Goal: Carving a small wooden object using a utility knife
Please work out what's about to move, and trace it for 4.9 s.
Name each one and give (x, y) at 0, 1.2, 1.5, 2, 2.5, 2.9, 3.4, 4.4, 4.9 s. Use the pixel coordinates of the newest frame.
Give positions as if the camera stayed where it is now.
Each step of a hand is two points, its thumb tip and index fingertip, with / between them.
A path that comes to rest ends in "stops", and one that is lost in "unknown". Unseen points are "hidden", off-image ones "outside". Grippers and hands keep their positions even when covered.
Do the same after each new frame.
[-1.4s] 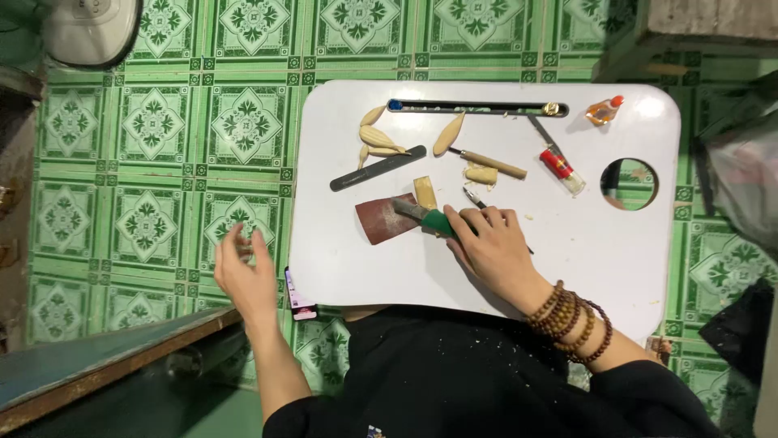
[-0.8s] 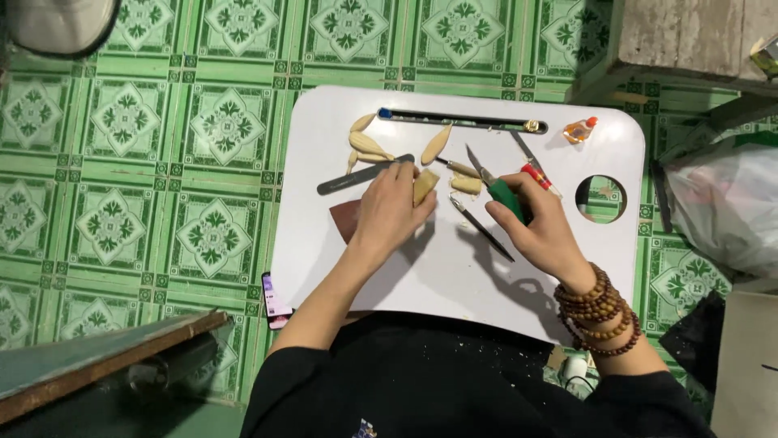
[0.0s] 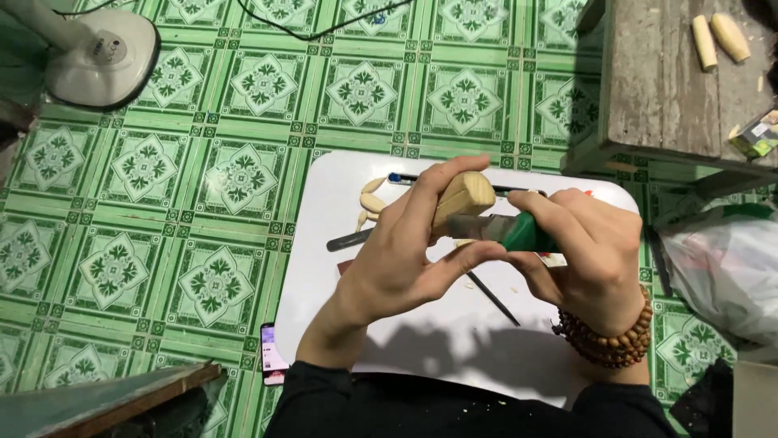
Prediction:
green utility knife: (523, 231) (521, 237) (523, 242) (558, 223) (529, 235) (532, 235) (538, 226) (533, 234) (528, 232)
left hand: (499, 251)/(483, 162) (501, 254)/(485, 184) (504, 261)/(495, 178) (484, 227)/(484, 163) (503, 252)/(499, 173) (504, 248)/(493, 170) (505, 236)/(473, 192) (503, 243)/(475, 193) (504, 245)/(488, 154)
right hand: (508, 254)/(517, 199) (508, 261)/(524, 202) (516, 266)/(521, 205) (550, 248)/(556, 193) (512, 259)/(529, 203) (519, 259)/(530, 198) (523, 246)/(540, 185) (524, 253)/(535, 199) (511, 257)/(527, 201)

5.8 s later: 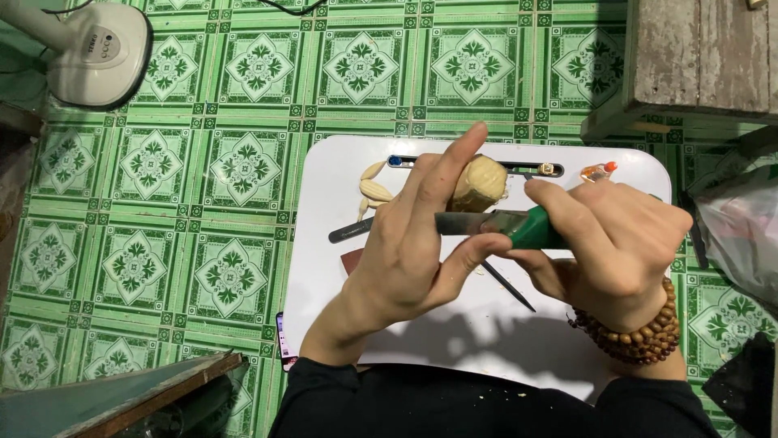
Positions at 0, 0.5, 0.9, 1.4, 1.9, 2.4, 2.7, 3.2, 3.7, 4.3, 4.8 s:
green utility knife: (530, 227) (550, 218) (543, 228) (532, 235) (561, 211) (530, 230) (546, 219) (528, 228) (553, 215) (528, 227) (546, 218)
cylindrical wooden block: (478, 185) (452, 208) (458, 192) (472, 204) (454, 204) (470, 198) (452, 212) (468, 195) (458, 211) (453, 205) (446, 209)
left hand: (503, 241)/(469, 135) (508, 243)/(473, 163) (488, 243)/(483, 143) (503, 250)/(491, 166) (505, 245)/(483, 165) (499, 247)/(480, 156) (503, 236)/(466, 175) (498, 245)/(473, 153) (493, 239)/(482, 171) (494, 243)/(475, 174) (483, 241)/(466, 172)
right hand: (515, 256)/(534, 182) (530, 241)/(561, 166) (513, 256)/(535, 190) (521, 258)/(537, 190) (537, 236)/(555, 170) (517, 252)/(531, 183) (524, 240)/(550, 169) (512, 254)/(529, 181) (533, 248)/(550, 175) (513, 252)/(530, 185) (523, 244)/(536, 183)

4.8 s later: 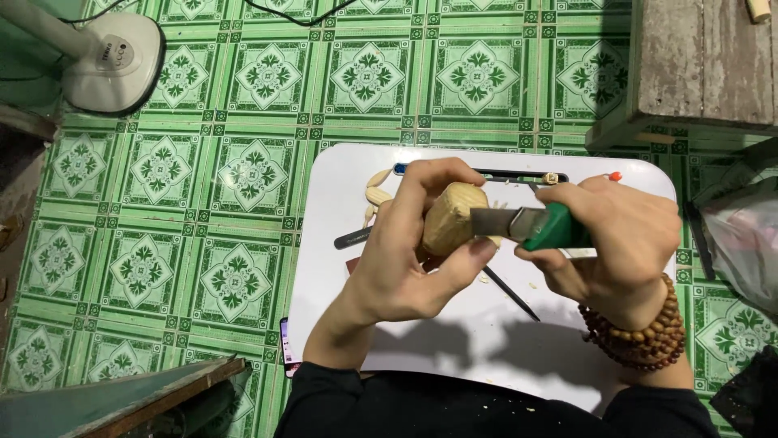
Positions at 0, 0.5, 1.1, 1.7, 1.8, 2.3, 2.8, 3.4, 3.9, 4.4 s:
green utility knife: (551, 226) (532, 241) (544, 237) (533, 243) (533, 242) (521, 237) (536, 233) (536, 230) (537, 235) (550, 221)
cylindrical wooden block: (452, 217) (462, 215) (454, 224) (467, 216) (466, 216) (454, 214) (463, 215) (460, 209) (467, 209) (451, 208)
left hand: (489, 248)/(472, 180) (512, 266)/(499, 179) (510, 254)/(480, 204) (497, 254)/(484, 186) (501, 256)/(481, 187) (500, 252)/(474, 181) (500, 244)/(481, 185) (498, 246)/(481, 168) (503, 246)/(480, 175) (502, 243)/(477, 174)
right hand: (528, 252)/(541, 191) (514, 268)/(538, 207) (529, 259)/(547, 196) (513, 267)/(542, 204) (514, 267)/(541, 201) (502, 255)/(521, 202) (525, 261)/(539, 192) (517, 257)/(537, 194) (520, 260)/(541, 193) (529, 247)/(550, 187)

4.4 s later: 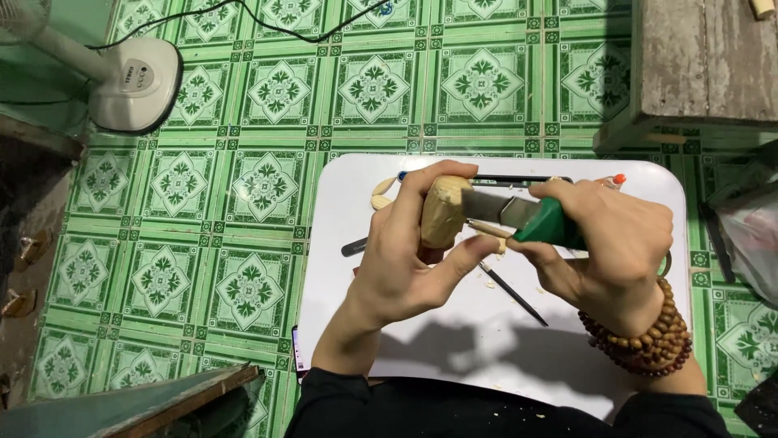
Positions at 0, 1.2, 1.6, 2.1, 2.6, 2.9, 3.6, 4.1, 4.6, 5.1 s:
green utility knife: (542, 221) (555, 212) (523, 230) (549, 223) (527, 235) (527, 238) (530, 233) (523, 240) (516, 237) (523, 234)
cylindrical wooden block: (444, 211) (436, 202) (450, 195) (444, 202) (450, 203) (457, 205) (449, 205) (460, 207) stops
left hand: (493, 244)/(468, 177) (462, 219)/(454, 164) (486, 238)/(451, 145) (499, 238)/(455, 152) (489, 248)/(465, 155) (495, 248)/(463, 168) (491, 260)/(460, 163) (493, 252)/(465, 170) (493, 253)/(455, 176) (490, 244)/(463, 176)
right hand: (521, 247)/(541, 188) (529, 241)/(550, 184) (504, 253)/(524, 190) (530, 245)/(553, 176) (504, 260)/(528, 198) (511, 260)/(535, 197) (516, 262)/(531, 195) (500, 261)/(529, 197) (486, 255)/(519, 202) (501, 257)/(527, 197)

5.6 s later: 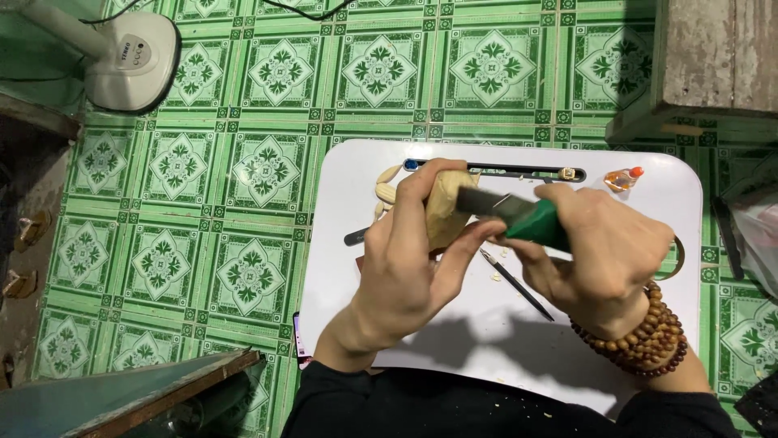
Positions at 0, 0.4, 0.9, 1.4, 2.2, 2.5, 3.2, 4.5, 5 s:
green utility knife: (536, 223) (532, 229) (536, 231) (553, 230) (562, 259) (613, 205) (528, 240) (579, 230) (621, 219)
cylindrical wooden block: (447, 207) (468, 189) (469, 199) (444, 201) (492, 206) (488, 217) (469, 211) (519, 203) (560, 178)
left hand: (494, 229)/(454, 168) (499, 237)/(459, 135) (504, 238)/(472, 158) (504, 257)/(458, 147) (513, 240)/(501, 156) (511, 246)/(516, 179) (509, 258)/(485, 178) (345, 305)/(451, 133) (311, 308)/(451, 138)
right hand: (516, 241)/(541, 184) (508, 253)/(536, 193) (513, 250)/(543, 190) (529, 255)/(553, 193) (521, 220)/(522, 209) (534, 209)/(533, 211) (514, 262)/(527, 196) (533, 246)/(533, 228) (561, 236)/(557, 216)

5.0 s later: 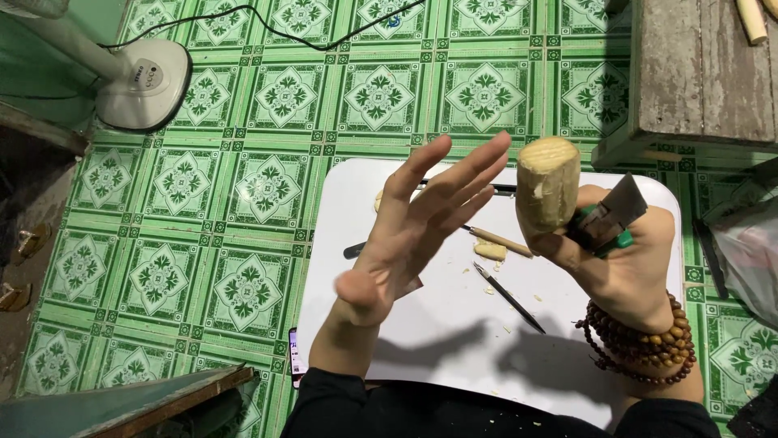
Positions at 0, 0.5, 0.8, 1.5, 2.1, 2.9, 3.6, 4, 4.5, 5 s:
green utility knife: (602, 225) (597, 224) (598, 225) (570, 235) (537, 239) (567, 219) (574, 223) (584, 252) (604, 253) (567, 264)
cylindrical wooden block: (547, 189) (540, 187) (540, 186) (507, 203) (465, 213) (469, 205) (473, 214) (495, 222) (492, 247) (492, 226)
left hand: (330, 284)/(451, 145) (517, 256)/(478, 158) (514, 258)/(478, 160) (509, 260)/(476, 176) (483, 242)/(475, 161) (482, 230)/(480, 163) (511, 244)/(487, 178) (501, 242)/(510, 180) (499, 264)/(524, 214) (503, 247)/(512, 179)
right hand: (549, 240)/(546, 224) (535, 230)/(550, 214) (541, 231)/(554, 213) (517, 245)/(526, 237) (515, 260)/(521, 210) (544, 226)/(557, 185) (535, 225)/(562, 189) (522, 229)/(533, 221) (532, 252)/(537, 261) (524, 228)/(522, 225)

